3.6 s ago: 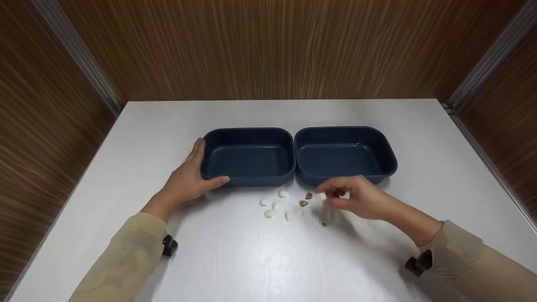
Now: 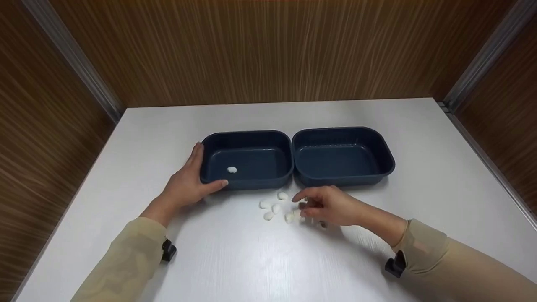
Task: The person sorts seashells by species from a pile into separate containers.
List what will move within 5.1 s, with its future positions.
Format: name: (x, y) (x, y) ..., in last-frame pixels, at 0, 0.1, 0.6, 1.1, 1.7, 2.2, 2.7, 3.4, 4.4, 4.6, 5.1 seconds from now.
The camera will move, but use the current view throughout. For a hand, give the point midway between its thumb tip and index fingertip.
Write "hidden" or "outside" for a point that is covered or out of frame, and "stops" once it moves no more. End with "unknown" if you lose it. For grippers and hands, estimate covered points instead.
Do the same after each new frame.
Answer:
white seashell: (297, 215) (297, 215) (297, 215) (298, 215) (298, 214) (298, 215) (299, 216) (301, 218) (303, 217) (302, 213) (289, 176)
right hand: (302, 208) (303, 210) (302, 214) (302, 215) (302, 214) (302, 215) (304, 216) (305, 218) (307, 217) (307, 212) (294, 176)

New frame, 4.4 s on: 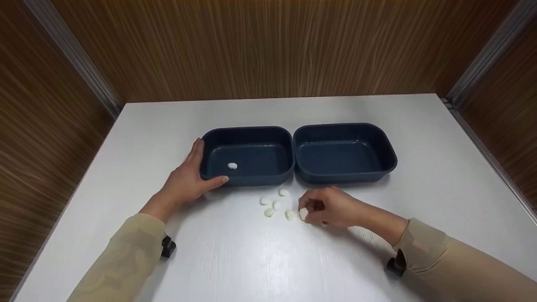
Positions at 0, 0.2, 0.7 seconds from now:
white seashell: (304, 214) (303, 209) (290, 172)
right hand: (308, 213) (308, 209) (295, 173)

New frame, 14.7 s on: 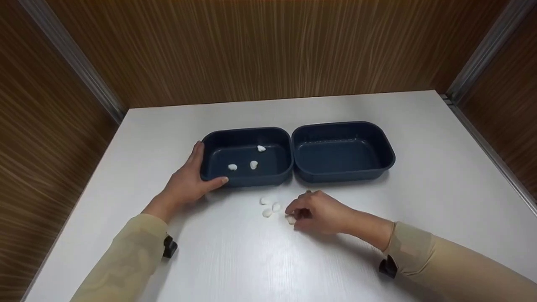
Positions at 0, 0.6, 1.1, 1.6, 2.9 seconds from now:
white seashell: (291, 220) (291, 220) (291, 221) (290, 222) (279, 187)
right hand: (296, 217) (297, 219) (297, 219) (297, 219) (285, 186)

